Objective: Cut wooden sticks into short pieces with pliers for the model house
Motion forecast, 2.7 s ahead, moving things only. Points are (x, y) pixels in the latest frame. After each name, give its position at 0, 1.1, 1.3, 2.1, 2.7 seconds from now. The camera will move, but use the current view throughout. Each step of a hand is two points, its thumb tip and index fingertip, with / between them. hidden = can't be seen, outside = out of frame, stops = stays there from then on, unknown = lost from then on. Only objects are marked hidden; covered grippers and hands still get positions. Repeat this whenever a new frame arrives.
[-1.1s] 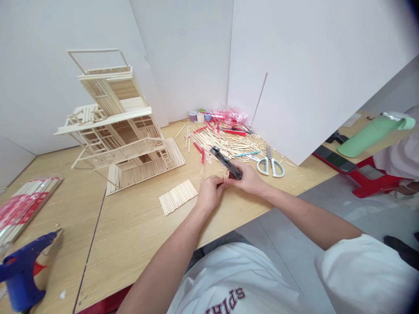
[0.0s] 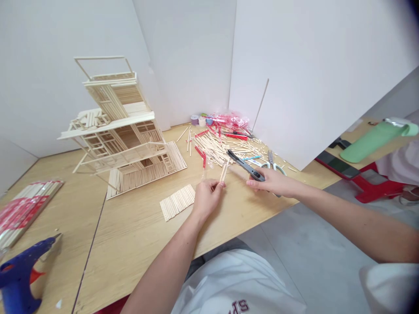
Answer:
black cutting pliers: (246, 167) (250, 180) (252, 167) (231, 151) (198, 166)
small bunch of short wooden sticks: (224, 173) (232, 182) (232, 181) (171, 221) (156, 233)
left hand: (223, 183)/(225, 188) (229, 189)/(227, 200) (231, 190)/(230, 200) (176, 230)/(186, 237) (166, 239)/(176, 247)
right hand: (244, 184)/(253, 185) (248, 190)/(263, 199) (250, 173)/(261, 184) (232, 149)/(236, 143) (143, 242)/(164, 236)

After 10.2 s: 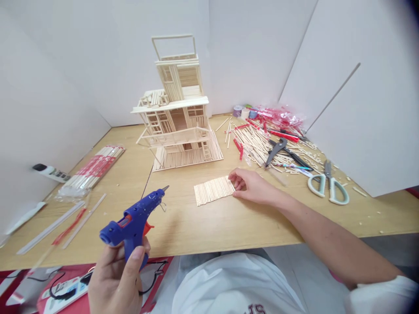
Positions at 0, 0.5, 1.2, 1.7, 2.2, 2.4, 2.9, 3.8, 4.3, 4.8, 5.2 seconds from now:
blue hot glue gun: hidden (151, 223) (273, 205) (256, 190) (248, 182) (245, 182) (243, 181) (243, 181) (248, 180) (248, 179) (246, 176)
right hand: (235, 194)/(231, 182) (235, 191)/(233, 180) (261, 212)/(248, 211) (254, 187)/(250, 200) (244, 178)/(247, 200) (242, 178)/(244, 204) (239, 178)/(244, 202) (239, 178)/(247, 201) (243, 178)/(251, 200) (242, 177)/(250, 199) (240, 174)/(247, 193)

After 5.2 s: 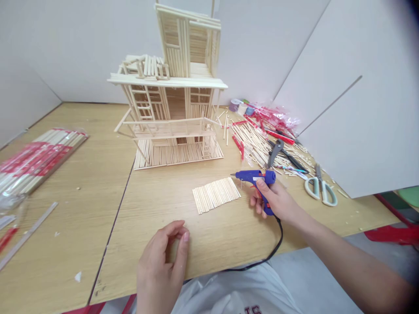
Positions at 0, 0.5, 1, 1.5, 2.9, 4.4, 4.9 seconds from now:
blue hot glue gun: (259, 181) (259, 188) (270, 192) (264, 192) (265, 191) hidden hidden
left hand: (186, 237)/(181, 225) (186, 237)/(182, 226) (186, 236)/(181, 225) (186, 237)/(181, 225) (187, 236)/(182, 224) (97, 256)/(107, 244) (26, 239)/(17, 255)
right hand: (256, 179)/(257, 199) (257, 187)/(256, 207) (270, 190)/(264, 210) (262, 191)/(260, 219) (262, 192)/(265, 217) unknown

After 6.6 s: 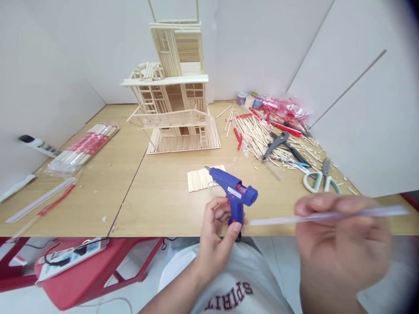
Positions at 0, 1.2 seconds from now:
blue hot glue gun: (233, 190) (240, 185)
long translucent glue stick: (329, 216) (327, 226)
left hand: (237, 224)/(227, 203) (244, 189)/(246, 196)
right hand: (342, 220)/(332, 209) (273, 200)/(265, 193)

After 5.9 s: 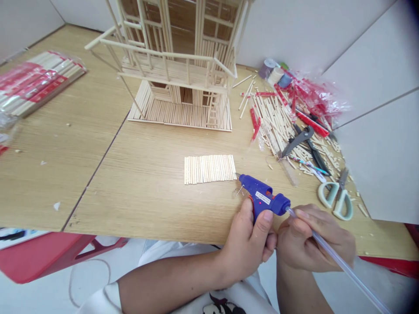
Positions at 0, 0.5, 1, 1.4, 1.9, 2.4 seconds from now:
blue hot glue gun: (262, 197) (261, 199) (273, 189) (268, 182) (264, 185) (271, 185)
long translucent glue stick: hidden hidden (377, 266) (384, 246) (378, 231) (380, 254)
left hand: (273, 209)/(269, 215) (273, 212)/(267, 216) (287, 206)/(278, 210) (288, 198)/(275, 203) (282, 198)/(276, 202) (294, 209)/(277, 201)

